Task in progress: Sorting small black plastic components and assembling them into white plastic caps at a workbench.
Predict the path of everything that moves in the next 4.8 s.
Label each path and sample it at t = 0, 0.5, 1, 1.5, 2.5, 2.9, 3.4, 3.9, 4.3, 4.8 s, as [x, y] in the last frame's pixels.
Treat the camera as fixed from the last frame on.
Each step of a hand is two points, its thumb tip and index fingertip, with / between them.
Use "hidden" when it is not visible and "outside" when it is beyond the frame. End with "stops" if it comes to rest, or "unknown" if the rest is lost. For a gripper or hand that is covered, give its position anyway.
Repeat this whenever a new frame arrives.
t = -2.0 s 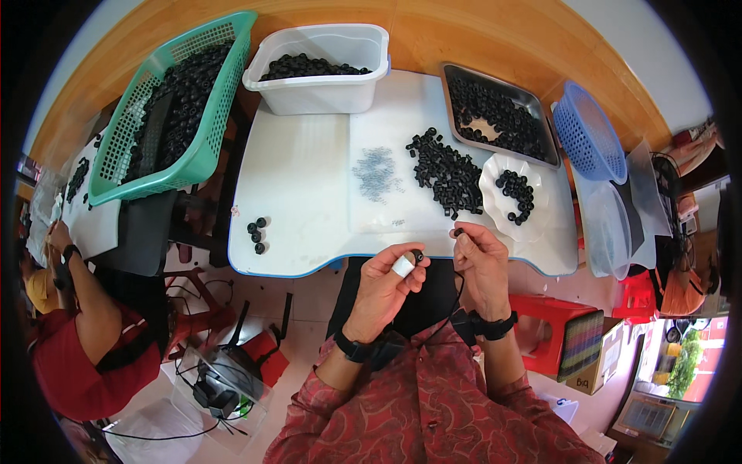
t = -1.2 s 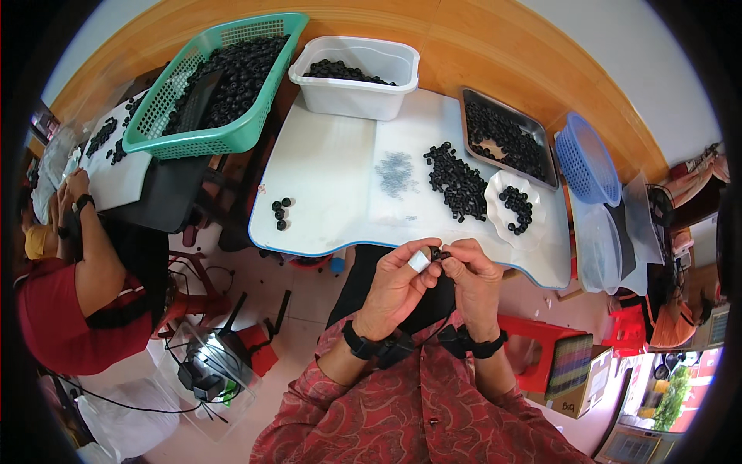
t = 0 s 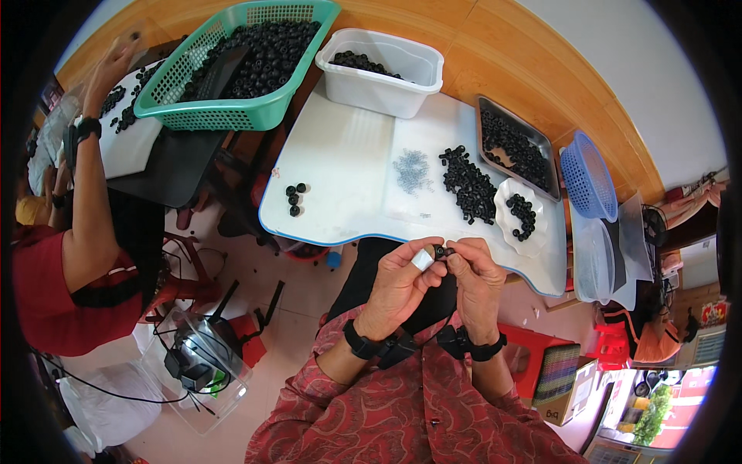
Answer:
round black plastic cap: [438, 252] [436, 252] [437, 253] [436, 254] [435, 259] [431, 265] [434, 264] [437, 263] [431, 263] [429, 263]
left hand: [428, 255]/[439, 239] [426, 253]/[436, 239] [428, 257]/[435, 240] [426, 257]/[434, 243] [425, 260]/[433, 247] stops
right hand: [449, 259]/[450, 246] [446, 257]/[447, 246] [445, 260]/[447, 250] [445, 260]/[447, 250] [441, 265]/[443, 253] [437, 269]/[439, 260] [436, 277]/[438, 269] [442, 274]/[446, 259] [417, 274]/[436, 244] [405, 269]/[424, 239]

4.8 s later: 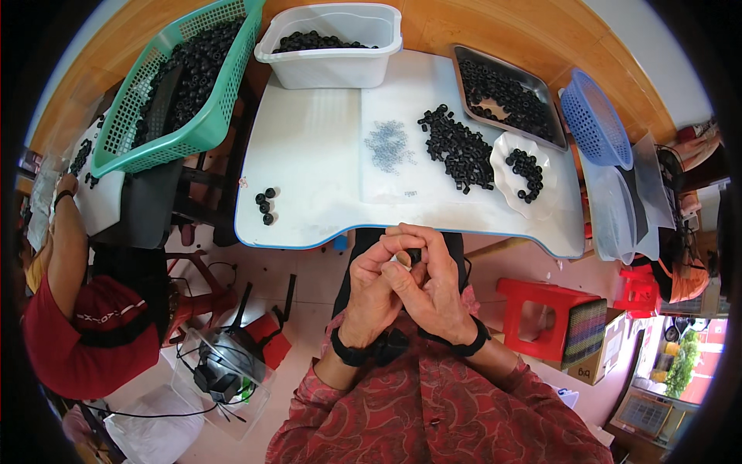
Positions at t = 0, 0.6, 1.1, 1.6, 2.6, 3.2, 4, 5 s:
round black plastic cap: [414, 255] [407, 246] [418, 241] [429, 240] [468, 234] [467, 235] [433, 217] [446, 197]
left hand: [406, 265]/[414, 241] [399, 253]/[411, 230] [412, 244]/[417, 230] [428, 256]/[429, 225] [464, 247]/[464, 221] [461, 240]/[467, 224] [426, 219]/[430, 211] [438, 200]/[446, 193]
right hand: [387, 267]/[406, 227] [386, 265]/[413, 213] [427, 247]/[424, 235] [441, 242]/[437, 233] [479, 237]/[475, 226] [480, 235]/[476, 231] [457, 231]/[453, 231] [522, 207]/[525, 201]

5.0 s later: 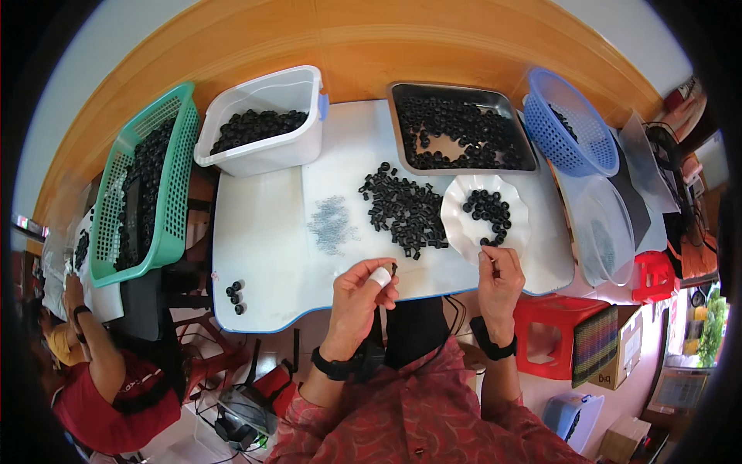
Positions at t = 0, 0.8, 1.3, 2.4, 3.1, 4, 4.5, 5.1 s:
round black plastic cap: [393, 267] [376, 246] [316, 158] hidden hidden hidden hidden hidden
round black plastic cap: [485, 242] [485, 242] [485, 242] [485, 242] [485, 242] [485, 242] [485, 242] [443, 259]
left hand: [384, 273]/[393, 262] [366, 248]/[376, 239] [308, 163]/[316, 151] [286, 154]/[290, 137] [283, 158]/[288, 139] [362, 277]/[367, 259] [388, 295]/[393, 282] [390, 303]/[396, 288]
right hand: [485, 254]/[487, 248] [483, 255]/[484, 249] [485, 257]/[486, 251] [486, 255]/[485, 250] [492, 252]/[491, 247] [489, 242]/[491, 237] [487, 238]/[489, 227] [462, 261]/[462, 248]

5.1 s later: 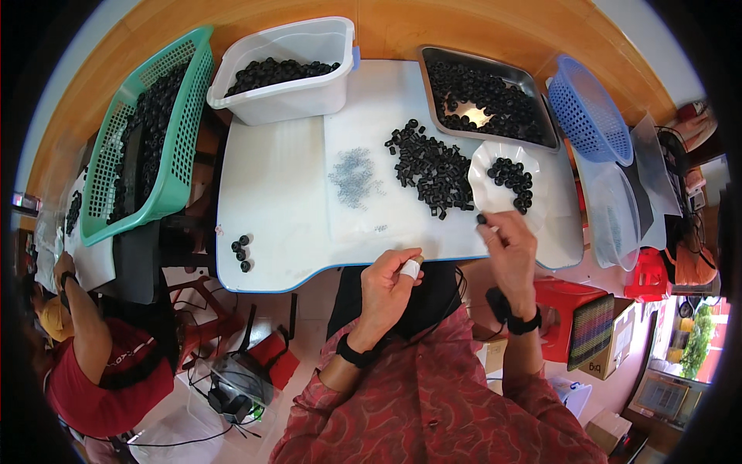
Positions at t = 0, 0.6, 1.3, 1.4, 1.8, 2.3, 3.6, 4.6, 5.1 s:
round black plastic cap: [481, 219] [381, 266] [336, 263] [336, 263] [334, 264] [339, 267] [340, 270] [353, 275] [355, 273]
tiny metal spring: hidden hidden hidden hidden [389, 237] [387, 258] [387, 264] [384, 269] hidden
left hand: [412, 266]/[419, 250] [383, 264]/[388, 249] [357, 263]/[364, 243] [356, 263]/[364, 243] [358, 264]/[364, 241] [370, 270]/[367, 245] [373, 273]/[371, 251] [376, 277]/[384, 261] [380, 276]/[385, 259]
right hand: [488, 228]/[489, 214] [408, 261]/[404, 249] [397, 229]/[398, 226] [399, 228]/[400, 224] [402, 240]/[402, 236] [398, 258]/[397, 255] [399, 263]/[397, 260] [393, 271]/[395, 267] [391, 266]/[394, 269]

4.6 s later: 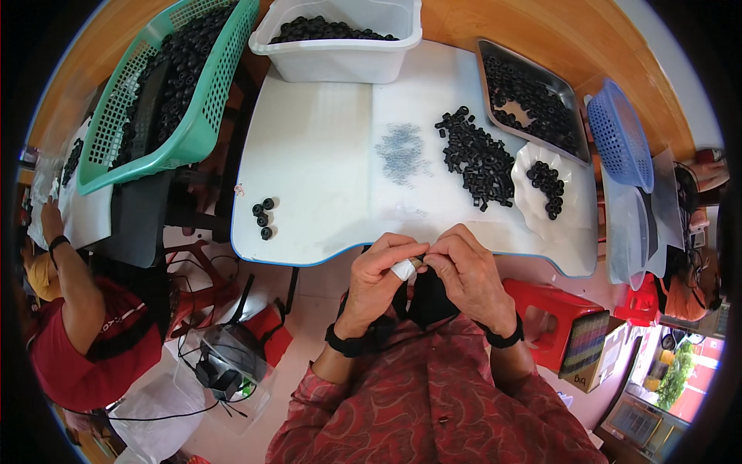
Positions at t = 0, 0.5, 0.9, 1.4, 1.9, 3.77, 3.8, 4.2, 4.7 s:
small black cylindrical insert: hidden hidden hidden [483, 207] [476, 201] [434, 245] [434, 246] stops
right hand: [433, 257]/[436, 253] [430, 252]/[432, 255] [432, 252]/[434, 255] [467, 228]/[470, 224] [476, 208]/[481, 203] [442, 247]/[439, 240] stops

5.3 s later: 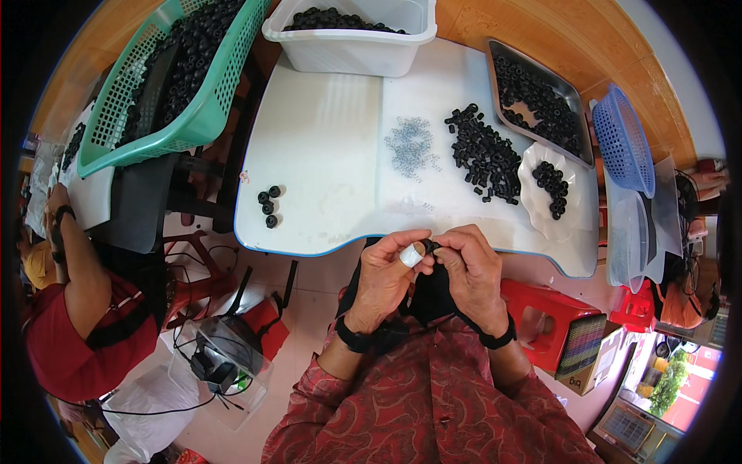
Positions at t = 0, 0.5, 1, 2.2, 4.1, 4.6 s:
round black plastic cap: [427, 246] [428, 252] hidden hidden [436, 321] [428, 334]
left hand: [417, 249]/[425, 232] [418, 252]/[427, 238] [423, 256]/[432, 244] [439, 266]/[446, 249] [427, 324]/[442, 311] [416, 346]/[433, 312]
right hand: [443, 249]/[443, 240] [440, 255]/[442, 245] [435, 271]/[438, 256] [449, 275]/[446, 263] [414, 330]/[426, 302] [417, 350]/[440, 298]

